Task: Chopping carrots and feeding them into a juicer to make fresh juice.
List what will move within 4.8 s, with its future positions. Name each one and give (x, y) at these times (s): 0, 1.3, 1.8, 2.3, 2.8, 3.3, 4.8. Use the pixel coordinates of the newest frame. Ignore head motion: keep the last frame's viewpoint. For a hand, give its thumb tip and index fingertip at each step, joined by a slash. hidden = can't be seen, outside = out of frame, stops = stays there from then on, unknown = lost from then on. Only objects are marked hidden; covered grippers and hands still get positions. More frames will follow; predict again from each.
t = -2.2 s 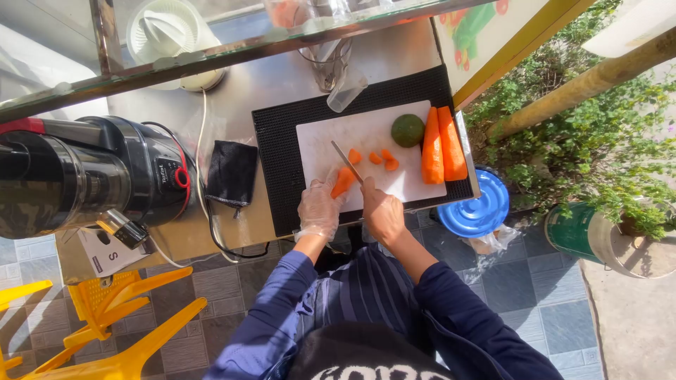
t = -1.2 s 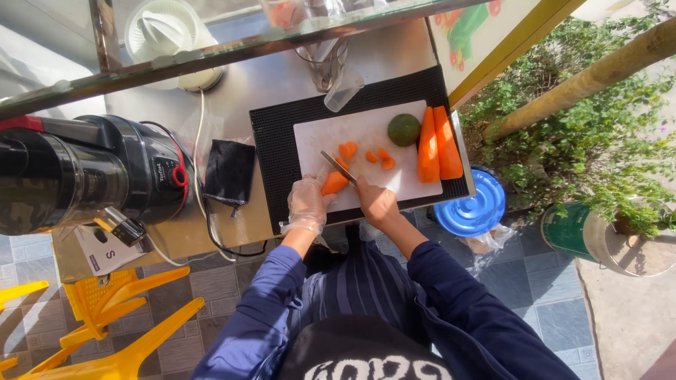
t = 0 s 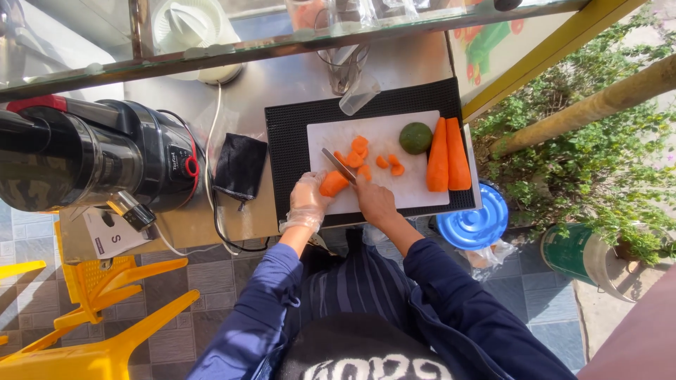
kitchen knife: (342, 169) (339, 165) (339, 181) (340, 185) (344, 168) (327, 186) (338, 192)
left hand: (334, 200)/(324, 170) (337, 204)/(327, 175) (336, 204)/(326, 175) (342, 199)/(322, 177) (339, 203)/(325, 179) (340, 203)/(319, 181) (332, 206)/(322, 187)
right hand: (356, 187)/(362, 183) (354, 190)/(354, 183) (361, 204)/(359, 196) (356, 210)/(359, 207) (355, 189)/(363, 184) (354, 217)/(353, 208) (364, 212)/(358, 198)

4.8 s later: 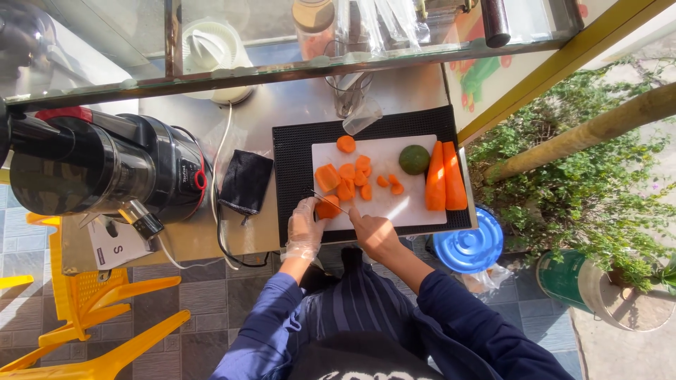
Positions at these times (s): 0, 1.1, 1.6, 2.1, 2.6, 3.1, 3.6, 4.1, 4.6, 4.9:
kitchen knife: (335, 206) (336, 210) (341, 214) (329, 201) (326, 208) (320, 202) (333, 197) stops
peeled carrot: (327, 208) (325, 205) (325, 207) (323, 213) (316, 211) (315, 213) (316, 214) (316, 209) (324, 204) (327, 204)
left hand: (328, 219)/(320, 201) (335, 216)/(318, 200) (336, 220)/(319, 204) (333, 219)/(320, 203) (329, 215)/(313, 209) (327, 215)/(313, 210) (321, 223)/(322, 203) (326, 216)/(317, 206) (329, 212)/(320, 207) (336, 208)/(325, 207)
right hand: (359, 226)/(354, 212) (358, 232)/(356, 227) (365, 237)/(363, 228) (347, 222)/(350, 213) (349, 226)/(353, 222) (345, 226)/(343, 216) (347, 215)/(355, 211) (349, 219)/(356, 214) (357, 228)/(353, 210) (348, 215)/(351, 205)

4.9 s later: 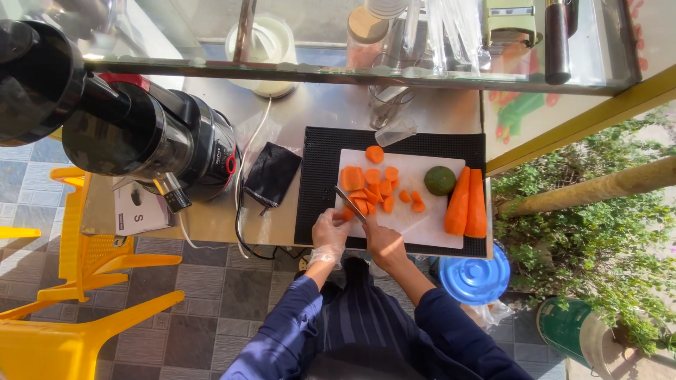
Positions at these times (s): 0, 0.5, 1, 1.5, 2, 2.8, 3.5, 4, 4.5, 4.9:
kitchen knife: (353, 207) (376, 214) (357, 205) (370, 196) (367, 204) (358, 200) (362, 203) (360, 204) (362, 195) (353, 208)
thick carrot chunk: (352, 178) (354, 172) (340, 180) (353, 201) (354, 205) (352, 207) (357, 208) (354, 207) (349, 206) (347, 210)
left hand: (355, 218)/(344, 215) (364, 179)/(341, 166) (337, 191)/(340, 167) (364, 215)/(344, 191) (362, 217)/(348, 196) (354, 220)/(347, 203) (361, 217)/(351, 207) (355, 218)/(345, 203) (341, 213)/(341, 199) (348, 213)/(342, 208)
right hand: (365, 228)/(370, 219) (386, 237)/(395, 240) (369, 226)/(373, 226) (379, 220)/(386, 220) (378, 236)/(378, 220) (373, 223)/(378, 220) (373, 231)/(380, 220) (373, 227)/(378, 226) (373, 220)/(379, 217) (368, 231)/(372, 225)

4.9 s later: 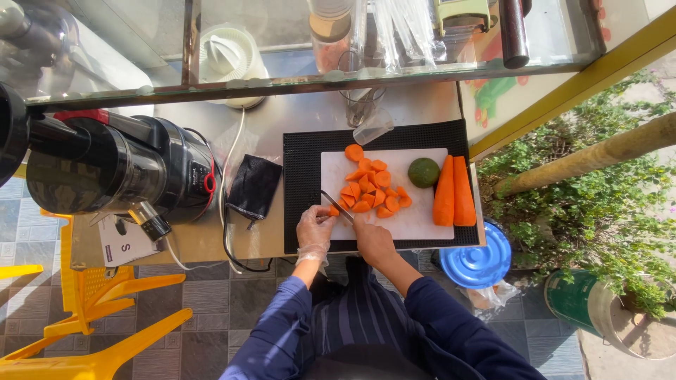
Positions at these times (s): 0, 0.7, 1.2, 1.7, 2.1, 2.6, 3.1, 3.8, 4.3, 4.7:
kitchen knife: (339, 208) (416, 196) (444, 183) (457, 187) (381, 191) (392, 194) (343, 207) (351, 197) (360, 191) (355, 190)
peeled carrot: (444, 193) (444, 193) (444, 193) (433, 192) (322, 167) (354, 179) (325, 196) (325, 227) (336, 210) (341, 208)
thick carrot chunk: (333, 211) (331, 192) (329, 178) (329, 178) hidden hidden hidden hidden hidden hidden
round carrot slice: (354, 153) (355, 146) (368, 155) (379, 164) hidden hidden hidden hidden hidden hidden
left hand: (335, 214)/(328, 209) (358, 148)/(351, 147) (410, 173)/(407, 170) (436, 199)/(421, 190) (332, 182)/(327, 169) (362, 194)/(359, 184) (334, 208)/(326, 199) (333, 236)/(328, 206) (336, 226)/(334, 200) (339, 225)/(339, 199)
right hand: (358, 229)/(361, 223) (420, 221)/(428, 225) (441, 208)/(446, 213) (454, 210)/(457, 215) (386, 216)/(392, 216) (393, 217)/(397, 217) (348, 227)/(355, 225) (358, 223)/(367, 219) (365, 217)/(373, 212) (363, 219)/(366, 210)

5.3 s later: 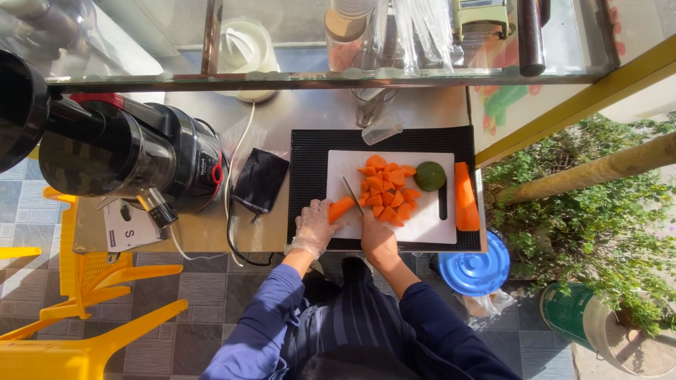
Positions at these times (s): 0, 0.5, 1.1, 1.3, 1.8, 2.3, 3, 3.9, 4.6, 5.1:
kitchen knife: (354, 197) (352, 198) (350, 198) (353, 195) (352, 197) (347, 205) (348, 204) (341, 211) (340, 212) (351, 204)
left hand: (340, 227)/(330, 201) (342, 230)/(334, 205) (337, 225)/(332, 203) (347, 225)/(329, 206) (338, 230)/(334, 204) (337, 228)/(323, 209) (326, 223)/(324, 209) (332, 223)/(322, 212) (318, 219)/(315, 208) (339, 229)/(329, 208)
right hand: (365, 226)/(368, 223) (364, 229)/(365, 225) (363, 223)/(365, 220) (361, 220)/(368, 222) (360, 222)/(368, 220) (357, 228)/(365, 224) (357, 225)/(364, 223) (361, 241)/(361, 231) (354, 236)/(361, 229) (360, 228)/(368, 228)

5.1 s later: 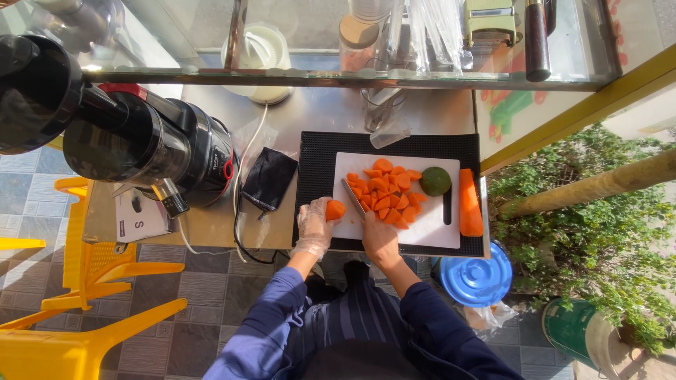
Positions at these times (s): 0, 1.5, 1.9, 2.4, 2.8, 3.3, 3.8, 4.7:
kitchen knife: (354, 198) (345, 206) (355, 189) (354, 219) (347, 212) (347, 214) (344, 207) (344, 213)
left hand: (341, 222)/(332, 201) (344, 215)/(336, 203) (348, 221)/(334, 206) (346, 219)/(332, 207) (342, 222)/(332, 207) (337, 227)/(333, 210) (344, 221)/(329, 216) (337, 226)/(330, 215)
right hand: (361, 222)/(369, 223) (358, 236)/(360, 225) (363, 213)/(370, 211) (364, 247)/(365, 229) (364, 242)/(365, 234) (363, 237)/(367, 234) (358, 229)/(364, 223) (357, 235)/(362, 230)

